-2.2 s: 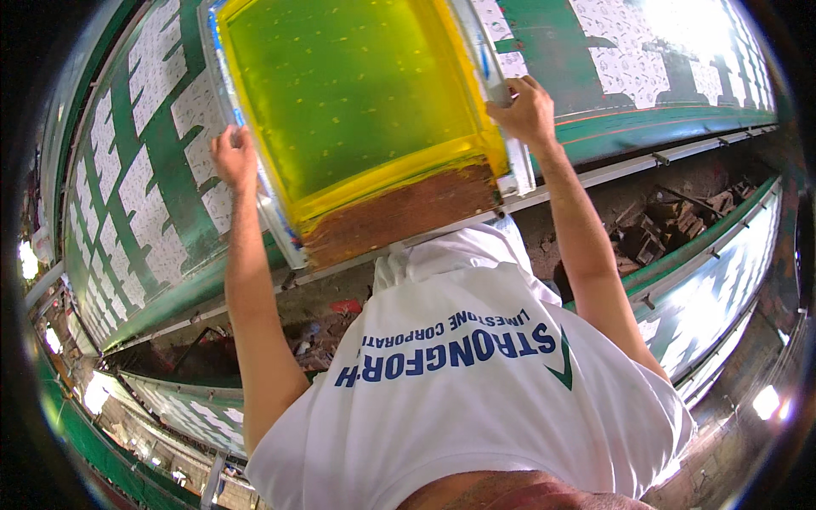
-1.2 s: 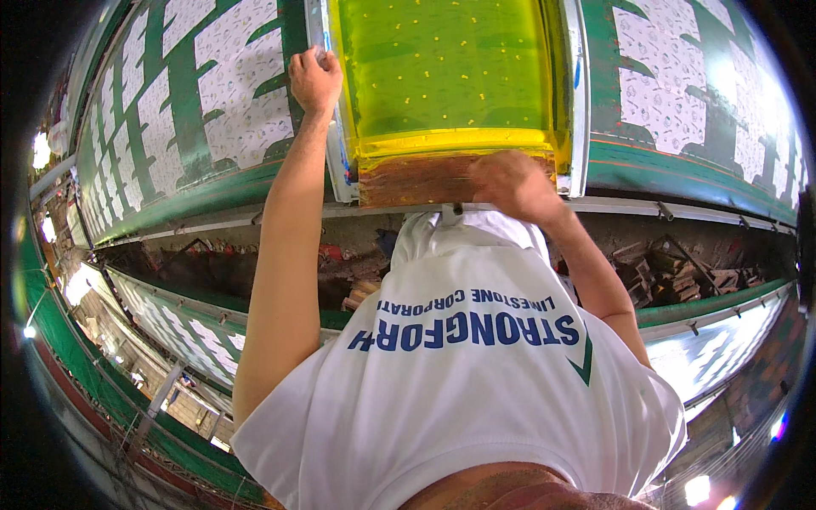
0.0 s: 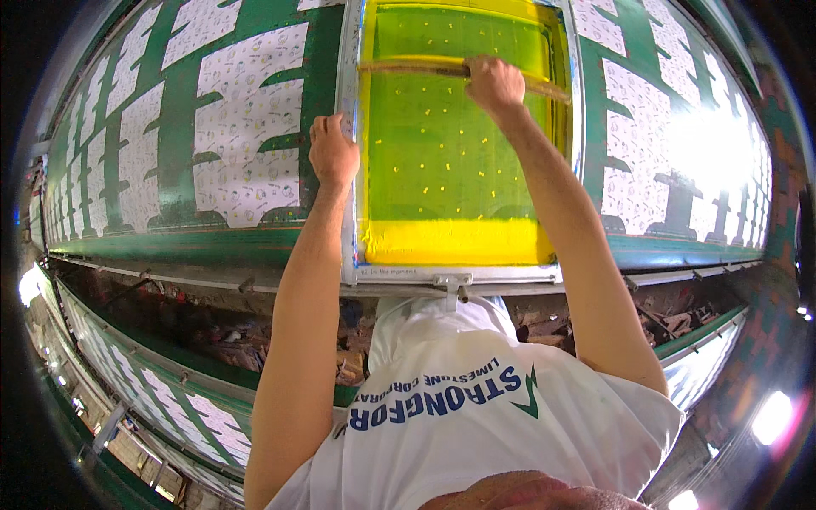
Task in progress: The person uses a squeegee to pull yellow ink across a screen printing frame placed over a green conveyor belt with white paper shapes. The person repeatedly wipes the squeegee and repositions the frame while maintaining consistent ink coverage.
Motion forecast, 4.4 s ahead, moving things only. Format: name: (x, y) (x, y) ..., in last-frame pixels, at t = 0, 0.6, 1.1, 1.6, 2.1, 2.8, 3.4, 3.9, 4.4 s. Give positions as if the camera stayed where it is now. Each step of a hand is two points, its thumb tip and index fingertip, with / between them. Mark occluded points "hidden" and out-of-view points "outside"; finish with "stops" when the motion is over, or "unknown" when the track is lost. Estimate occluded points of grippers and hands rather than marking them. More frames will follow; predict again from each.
metal screen printing frame with yellow-green mesh: (459, 134) (455, 128) (458, 146) (463, 145) (456, 135) (464, 136) (482, 124) (607, 154) (631, 169)
wooden squeegee: (464, 71) (480, 5) (469, 101) (465, 231) (464, 259) (473, 275) stops
left hand: (341, 133)/(339, 115) (331, 139)/(336, 119) (337, 131)/(338, 115) (352, 116)/(340, 105) (348, 115)/(331, 106) (335, 118)/(320, 112) (330, 113)/(314, 104) (513, 109)/(498, 94) (561, 133)/(556, 123)
right hand: (473, 81)/(473, 70) (482, 4)/outside (482, 106)/(478, 97) (478, 238)/(470, 227) (469, 270)/(460, 246) (548, 206)/(566, 195) (578, 213)/(592, 194) (659, 217)/(665, 205) (666, 221)/(671, 209)

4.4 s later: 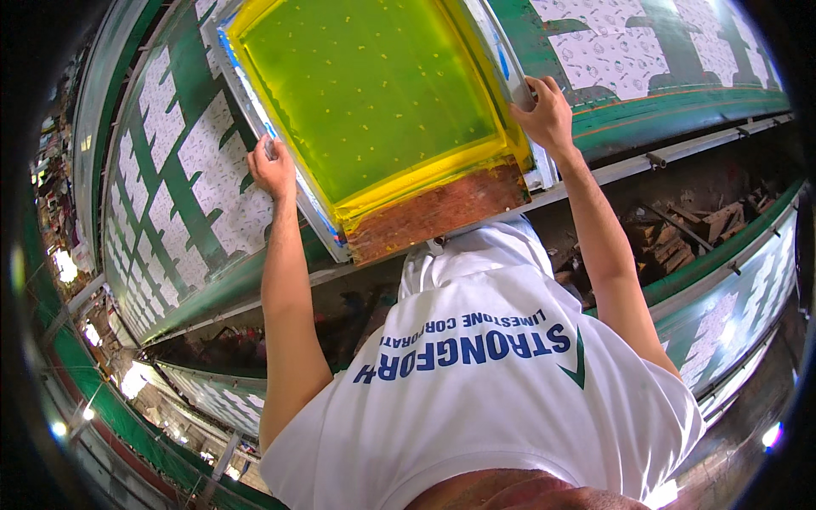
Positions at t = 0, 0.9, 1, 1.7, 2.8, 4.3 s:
metal screen printing frame with yellow-green mesh: (372, 96) (388, 89) (387, 88) (379, 87) (386, 95) (385, 91)
wooden squeegee: (439, 212) (470, 171) (472, 169) (369, 7) (449, 147) (648, 142)
left hand: (277, 140)/(268, 137) (295, 130)/(289, 127) (297, 130)/(293, 128) (290, 140)/(283, 136) (288, 130)/(283, 128) (286, 135)/(274, 136)
right hand: (515, 104)/(526, 80) (446, 200)/(429, 185) (445, 198)/(429, 182) (347, 16)/(345, 8) (430, 158)/(424, 152) (507, 110)/(523, 86)

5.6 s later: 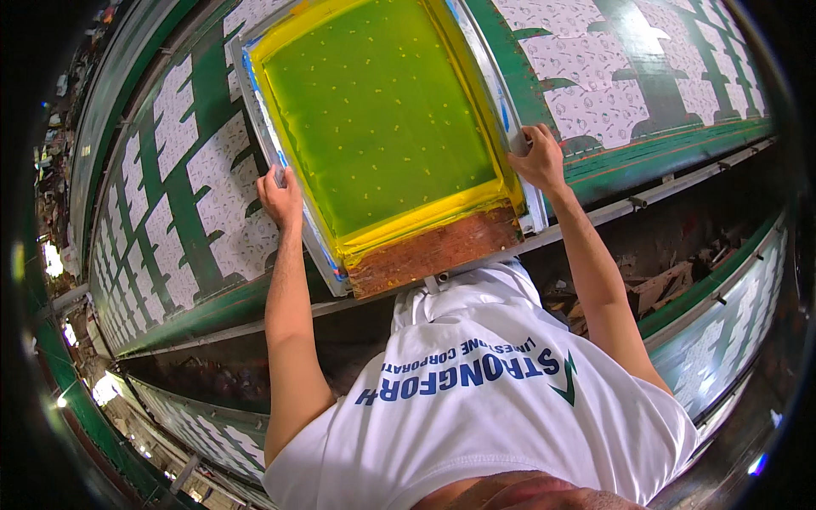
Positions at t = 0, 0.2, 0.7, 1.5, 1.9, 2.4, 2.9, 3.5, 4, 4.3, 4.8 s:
metal screen printing frame with yellow-green mesh: (380, 125) (385, 122) (394, 128) (400, 131) (396, 131) (391, 127) (394, 129) (401, 130) (403, 124) (393, 121) (390, 112)
wooden squeegee: (433, 251) (433, 251) (433, 251) (428, 224) (381, 104) (349, 19) (358, 50) (426, 221) (433, 227) (433, 247) (441, 225)
left hand: (287, 169)/(274, 167) (292, 167)/(279, 166) (305, 158)/(291, 157) (302, 154)/(298, 150) (304, 166)/(297, 156) (299, 173)/(293, 161) (301, 170)/(294, 160) (303, 154)/(297, 149) (310, 151)/(295, 147) (304, 155)/(291, 151) (303, 160)/(291, 157)
right hand: (512, 151)/(522, 130) (517, 151)/(528, 129) (485, 204)/(484, 173) (447, 223)/(428, 205) (402, 111)/(387, 100) (355, 21)/(356, 16) (368, 50)/(364, 44) (441, 218)/(434, 211) (449, 232)/(440, 223) (454, 250)/(441, 224) (522, 155)/(531, 145)

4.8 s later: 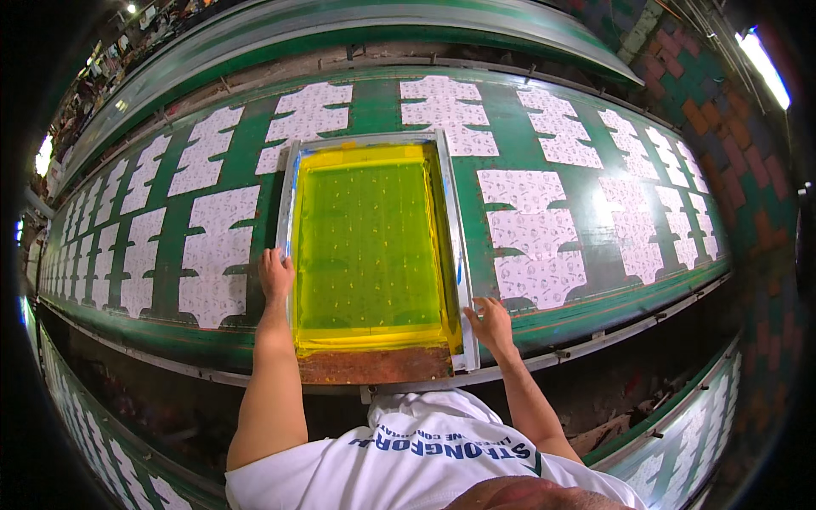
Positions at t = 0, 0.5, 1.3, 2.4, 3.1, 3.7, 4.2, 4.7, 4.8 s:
metal screen printing frame with yellow-green mesh: (370, 249) (372, 248) (430, 229) (529, 242) (525, 243) (523, 249) (520, 247) (523, 261) (521, 257)
wooden squeegee: (376, 366) (376, 366) (376, 366) (376, 366) (547, 330) (521, 209) (511, 154) (518, 199) (525, 226)
left hand: (287, 258)/(279, 250) (287, 259)/(279, 252) (327, 237)/(318, 228) (448, 249)/(438, 239) (458, 244)/(449, 237) (445, 251)/(445, 244) stops
right hand: (464, 310)/(475, 304) (458, 309)/(473, 294) (523, 286)/(532, 273) (591, 290)/(601, 271) (560, 334)/(550, 315) (527, 215)/(522, 206) (518, 157)/(517, 154) (526, 200)/(523, 197) (534, 228)/(530, 224)

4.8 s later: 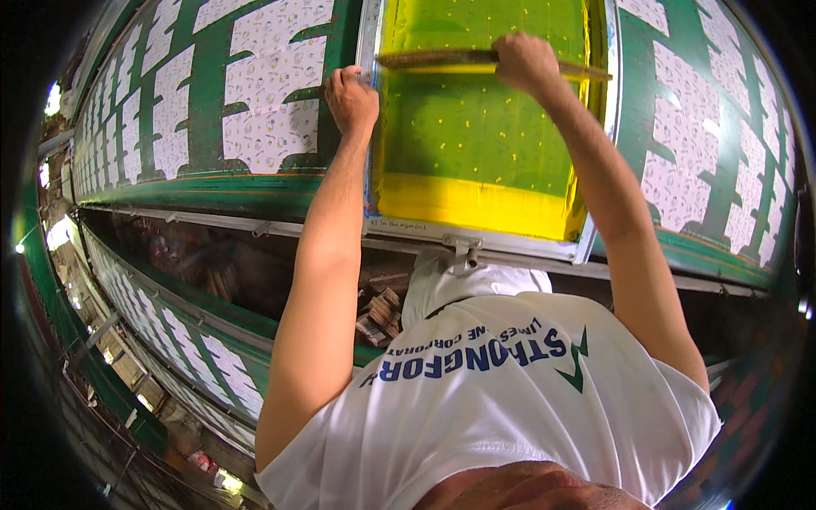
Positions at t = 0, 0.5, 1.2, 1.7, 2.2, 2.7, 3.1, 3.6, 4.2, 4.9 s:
metal screen printing frame with yellow-green mesh: (485, 99) (486, 89) (492, 81) (492, 83) (500, 82) (614, 104) (673, 139) (676, 152) (665, 145) (664, 154)
wooden squeegee: (492, 59) (481, 191) (476, 232) (480, 237) (480, 237) (480, 237) (480, 237) (480, 237) (644, 239) (661, 80)
left hand: (357, 81)/(357, 69) (378, 67)/(369, 66) (377, 70)/(363, 68) (363, 71)/(350, 67) (358, 70)/(341, 67) (475, 49)/(454, 41) (585, 98)/(568, 88) (592, 104)/(579, 94) (601, 105)/(592, 101) (595, 112)/(594, 108)
right hand: (507, 65)/(505, 59) (502, 201)/(494, 187) (481, 250)/(472, 213) (579, 183)/(602, 172) (588, 193)/(610, 179) (672, 204)/(684, 194) (699, 225)/(708, 216) (698, 230)/(713, 220) (664, 265)/(665, 248) (683, 99)/(679, 90)

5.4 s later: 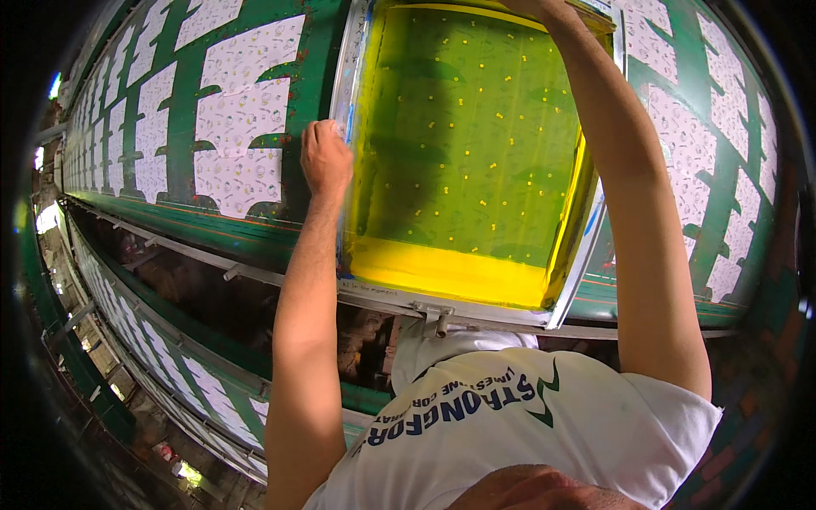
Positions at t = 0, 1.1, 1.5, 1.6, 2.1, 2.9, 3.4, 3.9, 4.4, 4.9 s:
metal screen printing frame with yellow-green mesh: (465, 147) (475, 150) (474, 144) (466, 138) (482, 144) (552, 129) (658, 176) (661, 189) (638, 177) (652, 192)
wooden squeegee: (523, 6) (461, 264) (451, 293) (451, 298) (624, 314) (624, 314) (624, 314) (624, 314) (624, 314) (634, 306)
left hand: (334, 128)/(333, 124) (356, 110)/(340, 104) (349, 110)/(330, 105) (346, 110)/(327, 106) (339, 113)/(322, 112) (385, 89)/(371, 88) (556, 139)/(542, 133) (570, 154)/(557, 148) (570, 152)/(558, 146) (586, 157)/(574, 151)
right hand: outside (481, 276)/(474, 260) (453, 305)/(448, 282) (449, 317)/(447, 288) (572, 246)/(587, 244) (619, 251)/(642, 236) (678, 267)/(690, 255) (679, 273)/(691, 259) (669, 293)/(684, 279) (630, 323)/(633, 305)

